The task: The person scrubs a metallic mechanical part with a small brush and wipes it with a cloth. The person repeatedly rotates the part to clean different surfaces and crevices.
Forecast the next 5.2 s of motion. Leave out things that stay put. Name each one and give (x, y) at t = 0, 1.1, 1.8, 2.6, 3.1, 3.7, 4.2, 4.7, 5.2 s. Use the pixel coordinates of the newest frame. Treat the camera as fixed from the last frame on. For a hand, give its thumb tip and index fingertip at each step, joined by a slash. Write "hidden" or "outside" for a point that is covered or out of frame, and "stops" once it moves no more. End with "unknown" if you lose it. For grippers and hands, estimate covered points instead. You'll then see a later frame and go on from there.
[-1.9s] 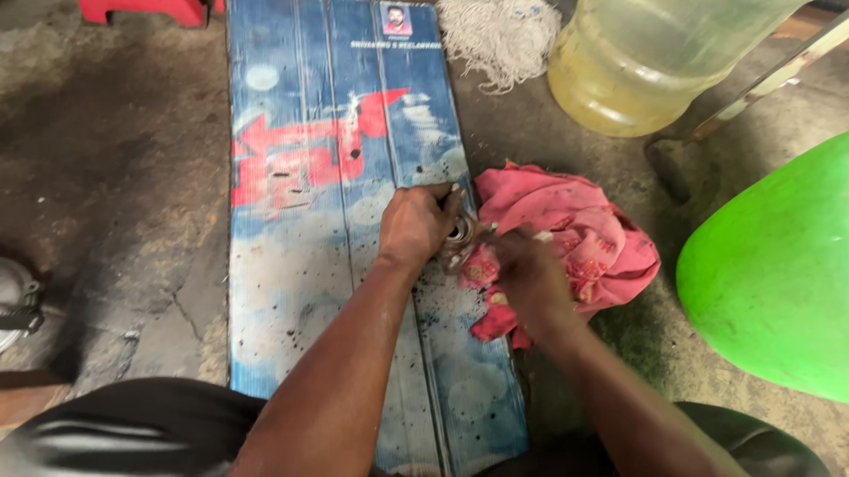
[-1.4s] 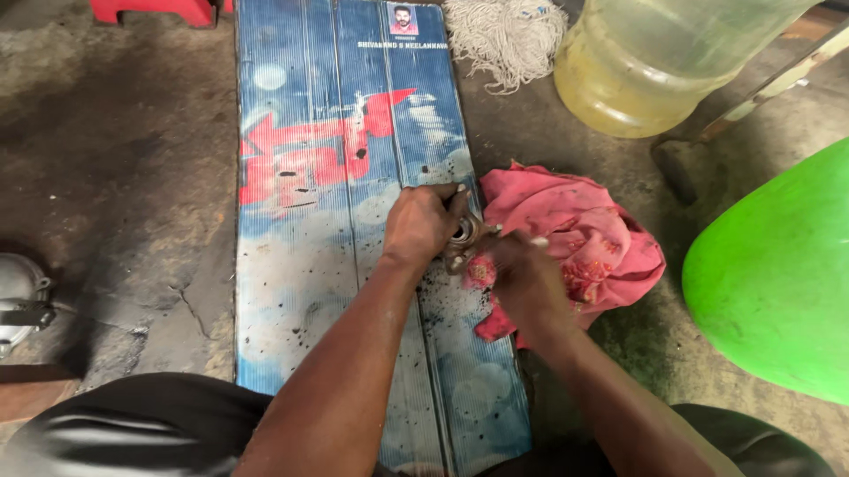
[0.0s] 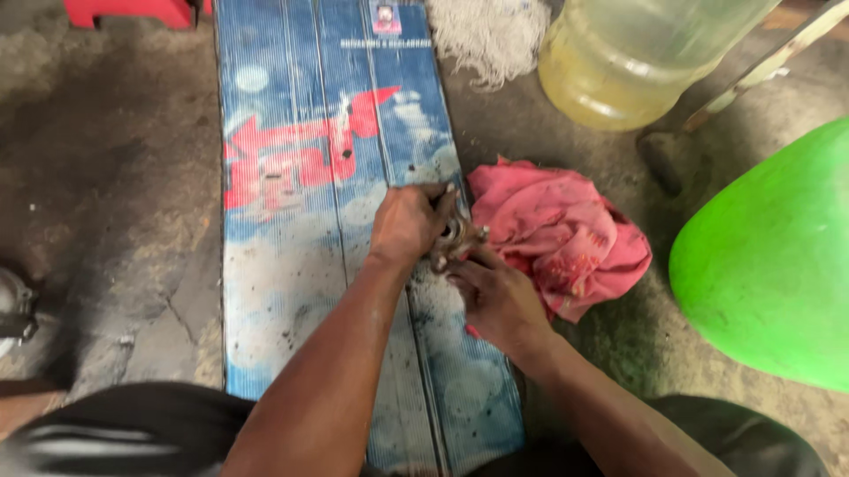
pink patterned cloth: (561, 236) (561, 236) (561, 236) (561, 236) (561, 236) (538, 243) (534, 246) (534, 246) (526, 230)
thin metal scraping tool: (458, 265) (460, 259) (462, 258) (464, 257) (478, 243) (584, 199) (597, 178) hidden hidden
right hand: (489, 277)/(465, 265) (484, 285)/(468, 268) (490, 259)/(464, 246) (488, 266)/(463, 250) (487, 271)/(461, 263) (579, 238)/(604, 238) (584, 191)/(587, 163) (582, 215)/(617, 205) (486, 291)/(478, 276)

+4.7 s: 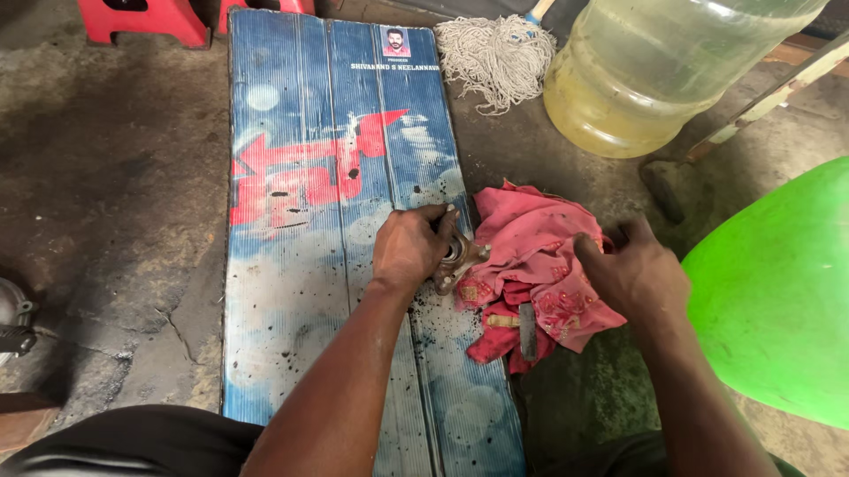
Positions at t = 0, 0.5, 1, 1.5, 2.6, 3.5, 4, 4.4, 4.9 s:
pink patterned cloth: (537, 269) (532, 254) (528, 259) (546, 271) (569, 255) stops
thin metal scraping tool: hidden hidden hidden hidden (498, 258) (473, 267) (471, 235) (469, 227) (474, 237)
left hand: (454, 213)/(448, 216) (455, 211)/(448, 216) (457, 213)/(448, 217) (466, 221)/(459, 215) (455, 231)/(437, 218) (455, 234)/(440, 209) stops
right hand: (587, 240)/(622, 232) (491, 313)/(483, 298) (464, 308)/(455, 285) (612, 257)/(635, 238) (510, 267)/(518, 262) (473, 274)/(470, 256) (490, 257)/(481, 234) (477, 264)/(476, 236) (477, 263)/(474, 236)

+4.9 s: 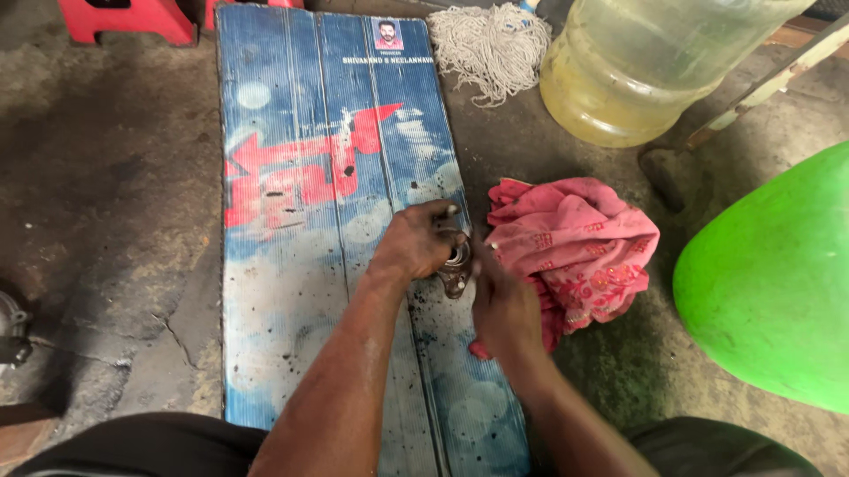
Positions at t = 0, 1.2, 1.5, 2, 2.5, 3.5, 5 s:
thin metal scraping tool: (474, 235) (468, 222) (469, 220) (466, 247) (466, 243) (476, 244) (480, 256)
right hand: (478, 261)/(474, 233) (476, 264)/(472, 232) (475, 265)/(473, 235) (475, 265)/(472, 232) (470, 278)/(468, 246) (489, 255)/(491, 268) (479, 258)/(480, 277)

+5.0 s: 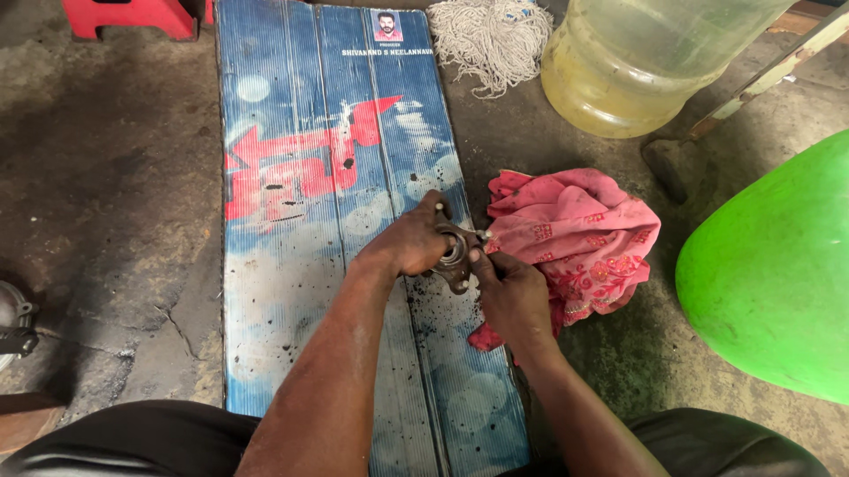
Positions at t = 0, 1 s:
right hand: (476, 251)/(478, 270) (480, 233)/(470, 230)

